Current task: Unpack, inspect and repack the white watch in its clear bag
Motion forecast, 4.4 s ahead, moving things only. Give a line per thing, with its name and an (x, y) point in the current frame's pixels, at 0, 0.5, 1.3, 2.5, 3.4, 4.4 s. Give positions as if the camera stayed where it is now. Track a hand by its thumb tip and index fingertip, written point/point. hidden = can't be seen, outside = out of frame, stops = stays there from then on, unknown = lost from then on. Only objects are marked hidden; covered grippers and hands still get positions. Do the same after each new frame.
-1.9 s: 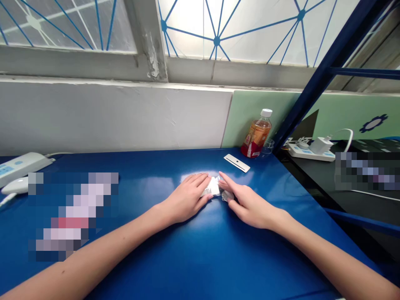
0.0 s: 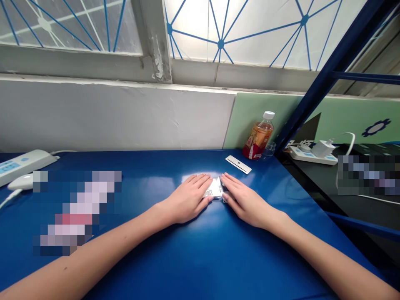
clear plastic bag with white insert: (215, 187) (214, 189) (213, 189) (213, 187) (219, 193) (222, 198)
left hand: (213, 198)/(215, 181) (213, 198)/(215, 182) (214, 199)/(216, 182) (212, 197)/(214, 181) (212, 200)/(221, 182) (214, 217)/(218, 180)
right hand: (225, 196)/(218, 180) (224, 193)/(215, 184) (219, 197)/(213, 185) (211, 211)/(214, 184) (230, 186)/(222, 182) (224, 198)/(218, 177)

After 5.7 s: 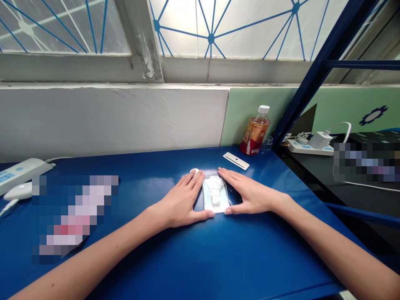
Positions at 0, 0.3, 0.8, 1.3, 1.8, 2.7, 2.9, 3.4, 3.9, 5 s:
clear plastic bag with white insert: (216, 194) (216, 193) (216, 194) (216, 193) (213, 196) (208, 194) (207, 194) (204, 192) (206, 190) (208, 190)
left hand: (214, 215)/(206, 176) (212, 215)/(205, 176) (213, 214)/(207, 176) (213, 214)/(206, 176) (204, 213)/(208, 175) (203, 209)/(201, 181) (204, 210)/(201, 183) (203, 208)/(197, 183) (200, 207)/(196, 180) (199, 204)/(198, 184)
right hand: (227, 216)/(219, 172) (227, 215)/(220, 172) (226, 215)/(219, 174) (226, 215)/(221, 173) (224, 198)/(217, 177) (223, 207)/(215, 180) (223, 207)/(215, 178) (222, 203)/(214, 176) (222, 200)/(217, 174) (224, 199)/(212, 181)

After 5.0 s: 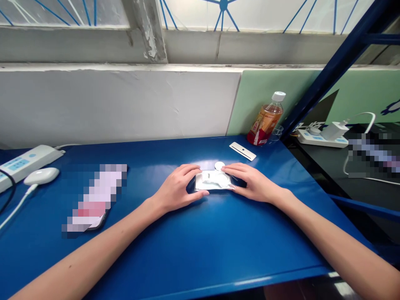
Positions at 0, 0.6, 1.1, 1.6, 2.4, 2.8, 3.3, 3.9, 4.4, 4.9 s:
white watch: (217, 179) hidden hidden hidden hidden hidden hidden hidden hidden (230, 170)
clear plastic bag with white insert: (214, 180) (209, 166) (210, 173) stops
left hand: (207, 193)/(205, 173) (200, 180)/(198, 155) (204, 187)/(199, 164) (203, 185)/(198, 161) (204, 185)/(201, 164) stops
right hand: (230, 188)/(219, 171) (222, 163)/(222, 156) (225, 185)/(222, 160) (224, 183)/(220, 161) (224, 172)/(216, 164) (227, 170)/(217, 163) (230, 171)/(226, 172) (226, 177)/(221, 169) (225, 178)/(221, 171) (237, 173)/(232, 169)

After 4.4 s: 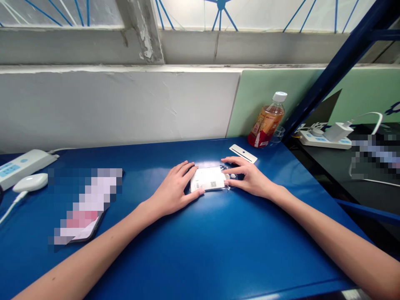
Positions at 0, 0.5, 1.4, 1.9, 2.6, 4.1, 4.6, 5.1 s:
white watch: hidden (230, 174) (243, 169) (254, 158) (222, 139) (213, 150) stops
clear plastic bag with white insert: (209, 178) (209, 177) (209, 176) (210, 178) (200, 169) stops
left hand: (203, 191)/(199, 168) (203, 190)/(199, 168) (202, 188)/(198, 170) (202, 190)/(198, 168) (230, 169)/(231, 176) (217, 169)/(231, 177) stops
right hand: (225, 183)/(221, 175) (237, 178)/(232, 173) (240, 176)/(236, 169) (252, 148)/(249, 161) (226, 113)/(208, 128) (211, 137)/(195, 144) (213, 136)/(196, 145) (216, 133)/(196, 143)

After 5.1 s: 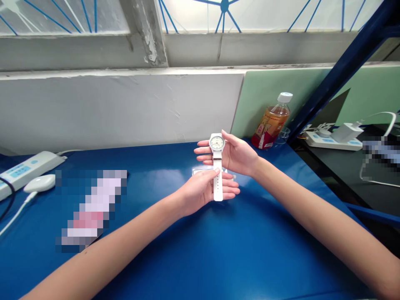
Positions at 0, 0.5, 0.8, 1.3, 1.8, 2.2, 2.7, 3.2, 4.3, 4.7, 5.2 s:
white watch: (217, 150) (220, 146) (220, 152) (221, 151) (220, 151) (219, 152) (219, 152) (219, 152) (223, 149) (218, 156) (220, 158)
left hand: (220, 171)/(233, 178) (228, 169)/(231, 169) (228, 170)/(238, 177) (228, 174)/(238, 176) (228, 175)/(238, 176) (228, 176)/(239, 179) (227, 176)/(238, 178) (226, 175)/(237, 178) (221, 163)/(227, 160) (232, 172)/(234, 173) (231, 177)/(236, 176)
right hand: (220, 134)/(200, 145) (220, 130)/(212, 138) (215, 136)/(204, 141) (215, 141)/(201, 140) (212, 149)/(200, 147) (213, 155)/(199, 146) (221, 132)/(199, 145) (220, 136)/(200, 145) (219, 130)/(210, 136) (210, 142)/(204, 147) (218, 132)/(200, 145)

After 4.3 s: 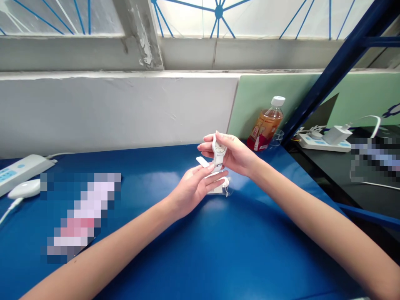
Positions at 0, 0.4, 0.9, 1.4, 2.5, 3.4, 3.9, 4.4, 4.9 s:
white watch: (219, 152) (213, 159) (216, 161) (216, 163) (215, 163) (209, 160) (224, 168) (227, 176) (217, 168)
left hand: (217, 166)/(222, 163) (227, 175)/(229, 176) (226, 180)/(232, 179) (225, 183)/(234, 180) (223, 176)/(235, 184) (201, 164)/(214, 173) (215, 162)/(230, 178) (240, 193)/(242, 200) (229, 177)/(238, 193)
right hand: (214, 133)/(205, 139) (205, 145)/(199, 150) (213, 135)/(195, 148) (210, 151)/(196, 148) (219, 128)/(195, 146) (221, 166)/(202, 145) (229, 163)/(223, 158) (234, 161)/(217, 160) (218, 142)/(198, 153)

